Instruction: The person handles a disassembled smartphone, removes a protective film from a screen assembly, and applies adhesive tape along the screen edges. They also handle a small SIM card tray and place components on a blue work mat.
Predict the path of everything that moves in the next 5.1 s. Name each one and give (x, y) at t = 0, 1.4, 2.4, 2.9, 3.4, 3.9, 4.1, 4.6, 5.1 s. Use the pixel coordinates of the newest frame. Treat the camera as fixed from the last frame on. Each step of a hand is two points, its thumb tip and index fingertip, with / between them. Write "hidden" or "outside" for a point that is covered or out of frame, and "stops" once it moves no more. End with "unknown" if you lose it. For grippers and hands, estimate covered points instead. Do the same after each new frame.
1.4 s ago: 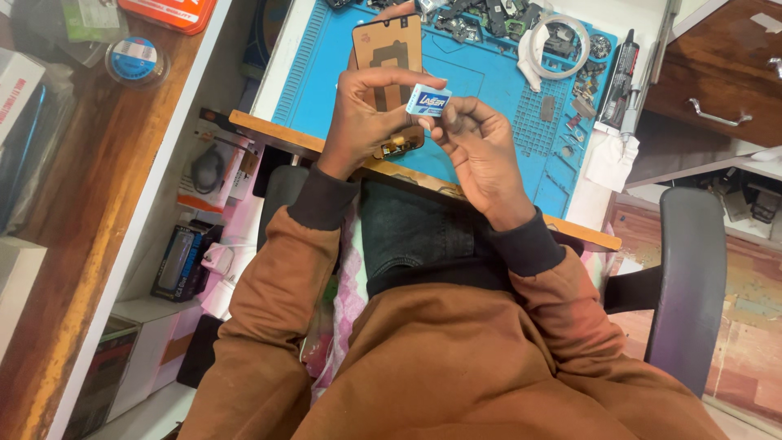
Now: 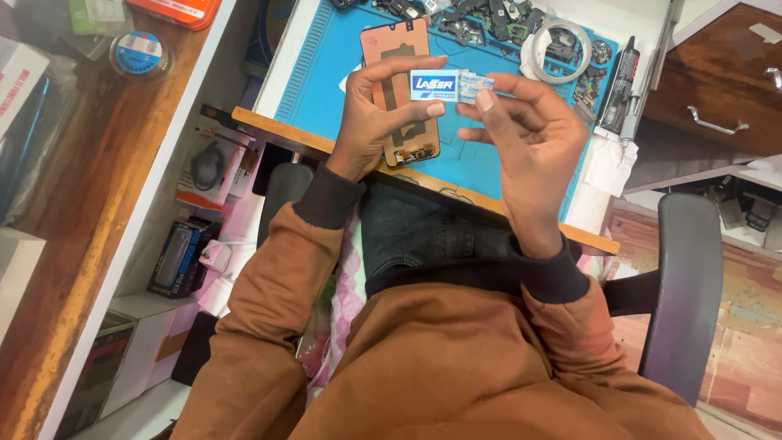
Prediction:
gold-backed phone screen assembly: (400, 92) (414, 109) (368, 84) (393, 104) (390, 101) (390, 76) (394, 71) (387, 79) (392, 91)
small blue Laser razor blade box: (434, 86) (412, 85) (383, 11) (378, 22) stops
paper-wrapped razor blade: (474, 87) (458, 139) (421, 15) (446, 79) (441, 92) (450, 102) (452, 96) (452, 83) (447, 91)
left hand: (440, 115)/(440, 65) (403, 111)/(428, 59) (366, 40)/(379, 22) (427, 81)/(432, 78) (432, 86)/(432, 82) (436, 105)/(439, 94) (434, 99)/(429, 101) (444, 103)/(432, 90) (435, 99)/(430, 90)
right hand: (487, 99)/(489, 80) (474, 116)/(460, 110) (422, 13)/(419, 18) (473, 87)/(454, 82) (460, 95)/(445, 95) (473, 100)/(459, 109) (475, 97)/(463, 102) (479, 93)/(465, 88) (468, 101)/(458, 83)

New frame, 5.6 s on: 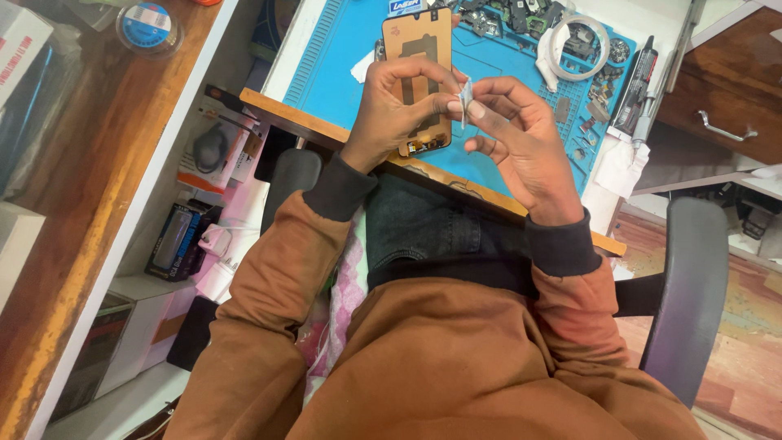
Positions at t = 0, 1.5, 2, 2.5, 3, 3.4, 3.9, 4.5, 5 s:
gold-backed phone screen assembly: (419, 83) (419, 91) (461, 129) (461, 132) (460, 134) (461, 133) (459, 129) (448, 135) (447, 138)
paper-wrapped razor blade: (466, 100) (480, 84) (534, 65) (528, 67) (525, 70) (525, 73) (525, 74) (508, 87) (502, 88)
left hand: (459, 103)/(454, 94) (468, 93)/(464, 84) (472, 102)/(459, 15) (476, 105)/(475, 26) (475, 106)/(472, 27) (475, 106)/(471, 26) (474, 107)/(469, 29) (483, 132)/(475, 63) (484, 134)/(477, 68)
right hand: (478, 111)/(473, 96) (485, 97)/(482, 81) (542, 85)/(544, 59) (535, 86)/(535, 61) (532, 89)/(534, 65) (534, 89)/(535, 67) (534, 90)/(536, 71) (517, 101)/(518, 81) (513, 101)/(516, 78)

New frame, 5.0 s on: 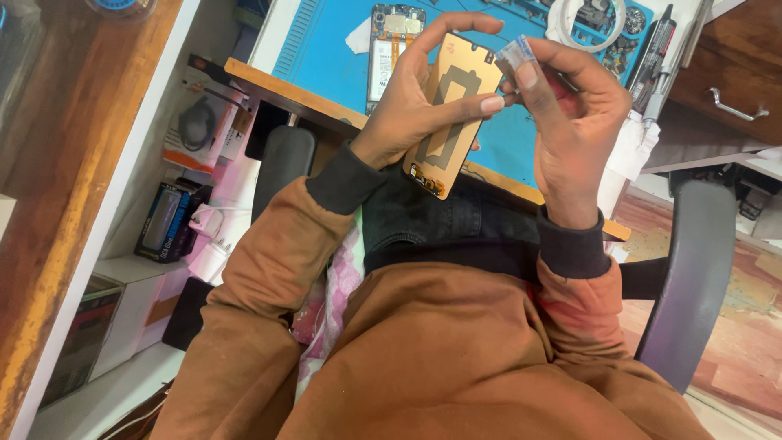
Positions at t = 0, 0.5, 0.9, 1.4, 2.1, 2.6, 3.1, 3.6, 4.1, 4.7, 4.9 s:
paper-wrapped razor blade: (516, 59) (511, 60) (513, 60) (513, 59) (506, 66) (516, 73) (507, 87) (500, 90) stops
left hand: (495, 111)/(488, 35) (494, 111)/(491, 29) (494, 112)/(487, 29) (495, 114)/(488, 34) (493, 119)/(482, 50) (497, 120)/(487, 39) (498, 128)/(474, 31) stops
right hand: (528, 73)/(531, 47) (518, 75)/(528, 52) (523, 71)/(531, 49) (521, 73)/(530, 48) (517, 80)/(523, 60) (530, 85)/(534, 67) (520, 96)/(526, 74) (510, 101)/(520, 79) (509, 100)/(521, 81) (507, 99)/(516, 80) (504, 99)/(512, 80)

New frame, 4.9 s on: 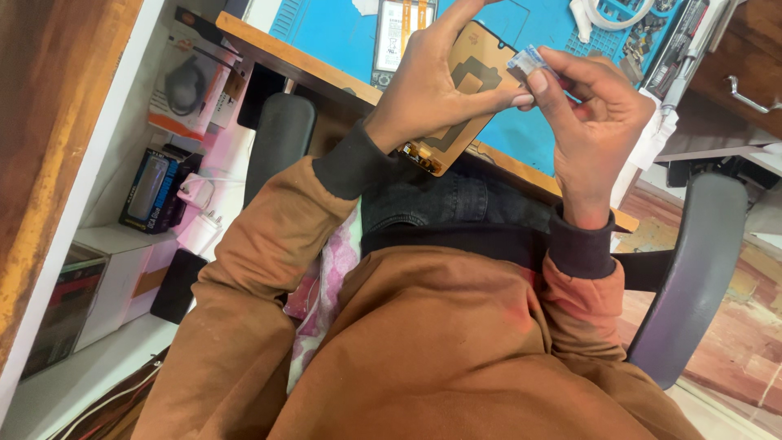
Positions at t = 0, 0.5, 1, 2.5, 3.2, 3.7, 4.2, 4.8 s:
gold-backed phone screen assembly: (463, 97) (463, 95) (463, 95) (459, 103) (426, 56) (428, 51) (439, 73) (442, 84)
paper-wrapped razor blade: (527, 64) (524, 65) (522, 66) (554, 49) outside outside outside outside
left hand: (524, 103)/outside (520, 102)/outside (519, 98)/outside (519, 74)/(514, 24) outside outside outside outside
right hand: (533, 77)/(544, 56) (536, 77)/(546, 51) (531, 79)/(541, 53) (564, 65)/(568, 47) outside outside outside outside

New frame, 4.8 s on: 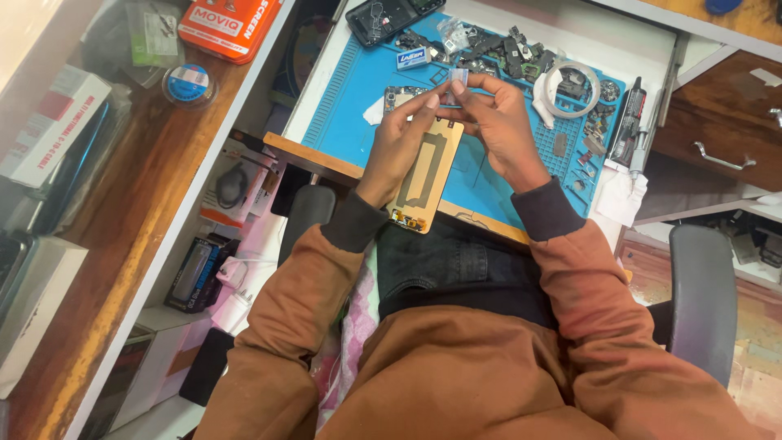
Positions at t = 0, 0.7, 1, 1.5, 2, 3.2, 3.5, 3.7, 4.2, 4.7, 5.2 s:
gold-backed phone screen assembly: (426, 171) (435, 149) (441, 146) (494, 126) (482, 133) (455, 125) (425, 140) (431, 136) (472, 138) (472, 121) (466, 127)
paper-wrapped razor blade: (459, 81) (459, 99) stops
left hand: (434, 101)/(451, 86) (406, 86)/(424, 77) (394, 82)/(413, 60) (442, 114)/(439, 120) (465, 127)/(470, 119) (444, 127)/(454, 68) (367, 136)/(463, 85) (378, 138)/(467, 95) (486, 162)/(452, 60) (447, 110)/(428, 58) (456, 123)/(436, 72)
right hand: (460, 85)/(450, 86) (471, 121)/(452, 126) (468, 154)/(459, 139) (524, 133)/(512, 116) (509, 141)/(500, 123) (548, 139)/(522, 132) (524, 141)/(515, 132) (519, 140)/(509, 132) (513, 152)/(496, 136) (493, 160)/(484, 133) (494, 159)/(481, 135)

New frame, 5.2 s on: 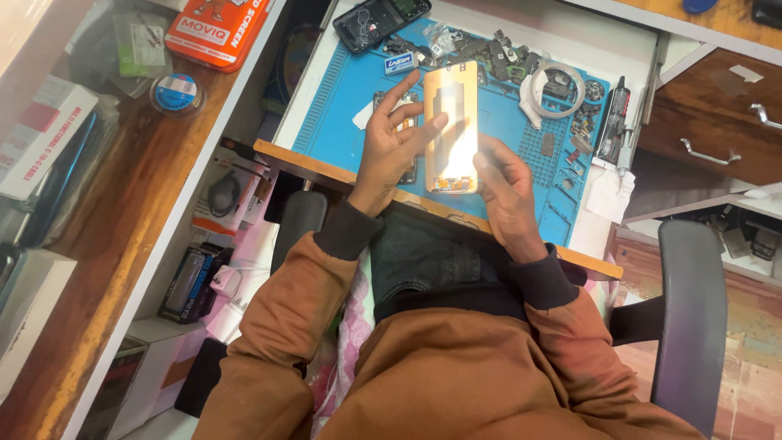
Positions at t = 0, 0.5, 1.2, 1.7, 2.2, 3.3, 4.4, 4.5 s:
gold-backed phone screen assembly: (451, 128) (444, 147) (443, 161) (443, 162) (437, 156) (463, 147) (466, 143) (492, 134)
left hand: (440, 125)/(419, 75) (449, 137)/(445, 100) (450, 133)/(455, 115) (452, 138)/(452, 113) (446, 128)/(445, 114) (454, 157)/(447, 106) (442, 142)/(447, 116) (417, 112)/(421, 105)
right hand: (479, 159)/(466, 135) (481, 154)/(459, 154) (479, 147)/(463, 148) (480, 146)/(467, 157) (476, 150)/(466, 141) (491, 139)/(480, 133) (488, 151)/(487, 130) (509, 142)/(511, 122)

